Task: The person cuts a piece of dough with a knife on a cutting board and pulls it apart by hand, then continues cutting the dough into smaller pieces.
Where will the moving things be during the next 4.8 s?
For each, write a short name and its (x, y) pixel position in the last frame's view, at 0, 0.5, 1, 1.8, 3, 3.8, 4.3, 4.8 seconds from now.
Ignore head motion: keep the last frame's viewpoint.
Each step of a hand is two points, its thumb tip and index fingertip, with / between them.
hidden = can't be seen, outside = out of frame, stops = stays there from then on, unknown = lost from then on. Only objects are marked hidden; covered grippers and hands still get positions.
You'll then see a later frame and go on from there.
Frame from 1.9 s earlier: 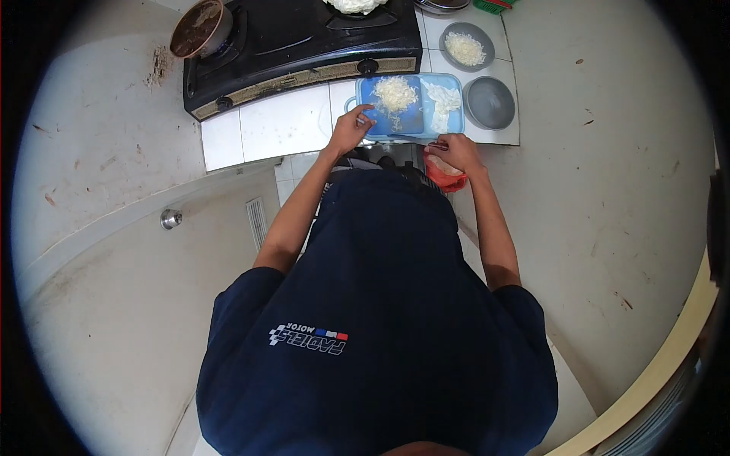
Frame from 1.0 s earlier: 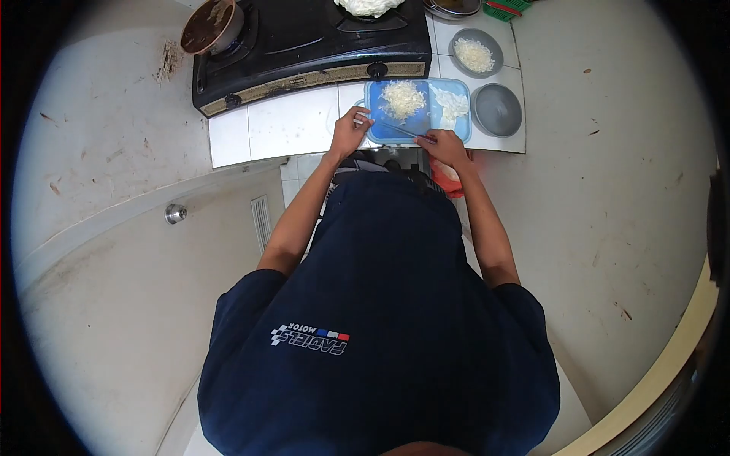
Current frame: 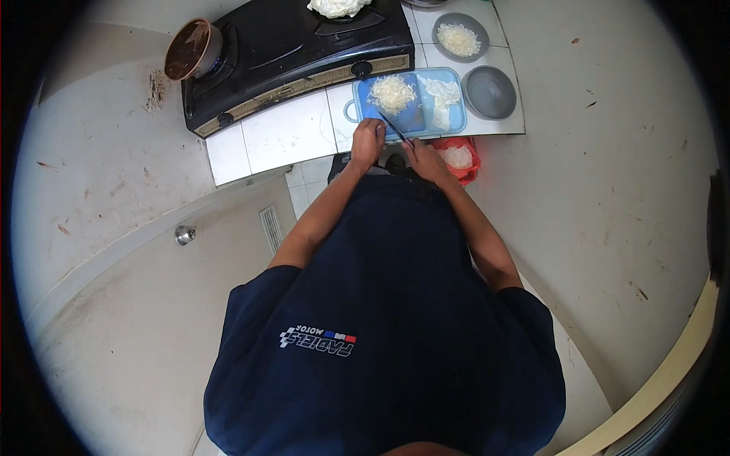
right hand: (404, 145)/(414, 148) (391, 141)/(402, 143) (396, 147)/(406, 148) (393, 144)/(403, 147) (390, 143)/(401, 145) (390, 143)/(400, 144) (388, 139)/(398, 141) (391, 144)/(401, 145)

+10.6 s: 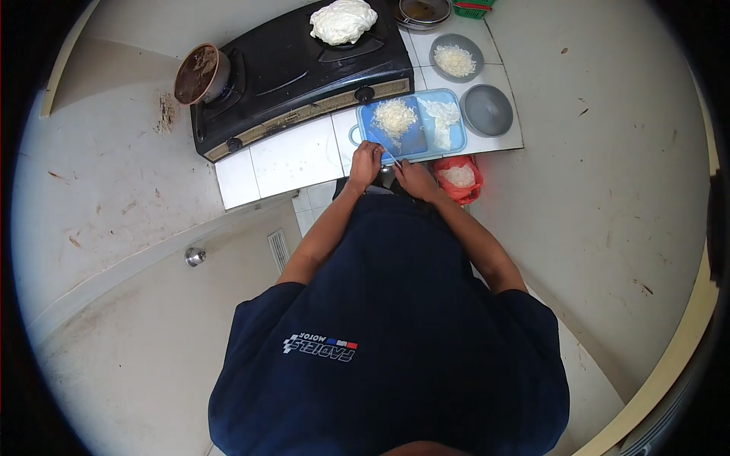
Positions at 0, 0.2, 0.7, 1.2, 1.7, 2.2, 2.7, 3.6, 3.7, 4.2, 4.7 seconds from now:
kitchen knife with dark red handle: (394, 158) (394, 159) (394, 150) (395, 159) (396, 151) (393, 158) (395, 156) (400, 144) (402, 146) (403, 159) (404, 143)
left hand: (379, 149)/(381, 149) (379, 150)/(381, 150) (379, 150)/(381, 149) (378, 150)/(381, 149) (379, 150)/(381, 149) (379, 150)/(380, 148) (379, 150)/(380, 148) (382, 143)/(377, 143) (383, 144)/(379, 142) (374, 147)/(367, 139) (380, 139)/(367, 128)
right hand: (394, 168)/(404, 168) (394, 169)/(403, 168) (394, 159)/(404, 161) (394, 168)/(404, 167) (395, 159)/(405, 161) (392, 167)/(402, 167) (394, 164)/(403, 164) (401, 155)/(410, 157) (404, 158)/(414, 160) (409, 170)/(416, 169) (409, 153)/(421, 164)

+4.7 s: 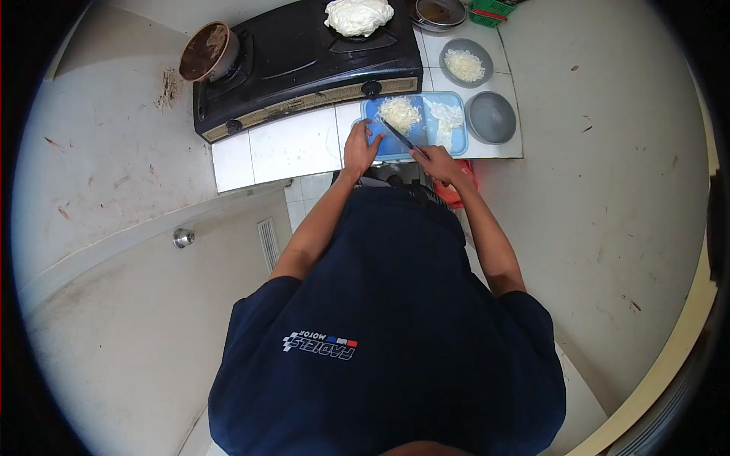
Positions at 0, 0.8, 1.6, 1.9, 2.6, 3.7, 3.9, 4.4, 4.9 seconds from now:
kitchen knife with dark red handle: (406, 141) (415, 152) (416, 133) (416, 127) (446, 143) (463, 192) (463, 198) (457, 192) (451, 191)
left hand: (383, 135)/(371, 122) (367, 134)/(362, 131) (376, 133)/(374, 128) (405, 151)/(412, 124) (392, 133)/(403, 102) (442, 145)/(453, 138) (443, 145)/(453, 136) (443, 144)/(449, 138) (438, 132)/(449, 123)
right hand: (411, 152)/(421, 164) (424, 159)/(432, 157) (426, 140)/(432, 136) (429, 136)/(433, 128) (453, 158)/(459, 156) (459, 209)/(462, 208) (455, 212)/(459, 212) (448, 204)/(451, 207) (446, 198)/(444, 203)

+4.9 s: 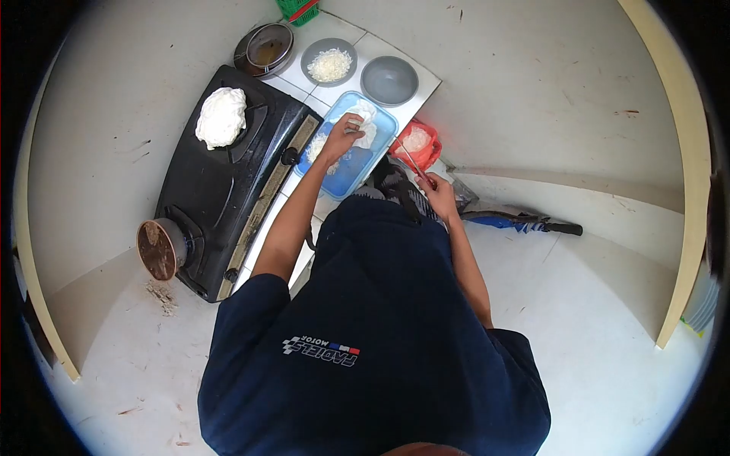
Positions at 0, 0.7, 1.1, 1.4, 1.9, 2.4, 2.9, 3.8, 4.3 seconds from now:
kitchen knife with dark red handle: (416, 166) (387, 150) (361, 169) (343, 153) (346, 151) (364, 160) (360, 182) stops
strip of white dough: (365, 133) (358, 164) (318, 191) (313, 191) (324, 182) (341, 173) stops
left hand: (364, 136)/(364, 121) (349, 171)/(351, 160) (313, 200)/(311, 190) (307, 200)/(304, 189) (318, 191)/(316, 181) (336, 181)/(328, 172) (335, 182)/(326, 179) stops
right hand: (418, 177)/(421, 180) (396, 165)/(399, 162) (378, 163)/(371, 158) (356, 145)/(349, 143) (363, 146)/(356, 142) (383, 167)/(382, 160) (368, 190)/(374, 181) stops

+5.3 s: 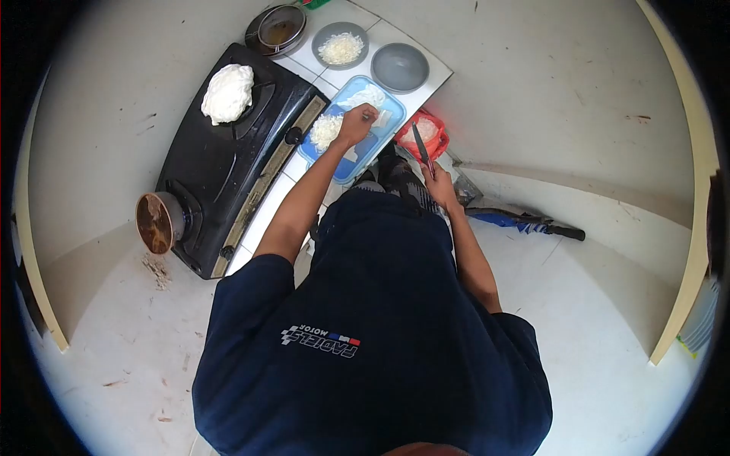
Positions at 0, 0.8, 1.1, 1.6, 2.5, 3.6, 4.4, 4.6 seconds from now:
kitchen knife with dark red handle: (423, 152) (382, 113) (377, 110) stops
strip of white dough: (351, 155) (350, 147) (350, 143) (367, 130) (377, 134) (376, 137) stops
left hand: (376, 118)/(376, 114) (350, 160)/(350, 147) (346, 154)/(348, 148) (356, 141)/(361, 132) (375, 136)/(372, 123) (372, 139)/(372, 130) (370, 145)/(372, 136) (370, 149)/(371, 140)
right hand: (423, 165)/(427, 169) (390, 132)/(395, 122) (385, 132)/(389, 119) (385, 119)/(376, 115) (380, 139)/(380, 129) (379, 141)/(382, 132) (378, 148)/(379, 131) (378, 148)/(378, 131)

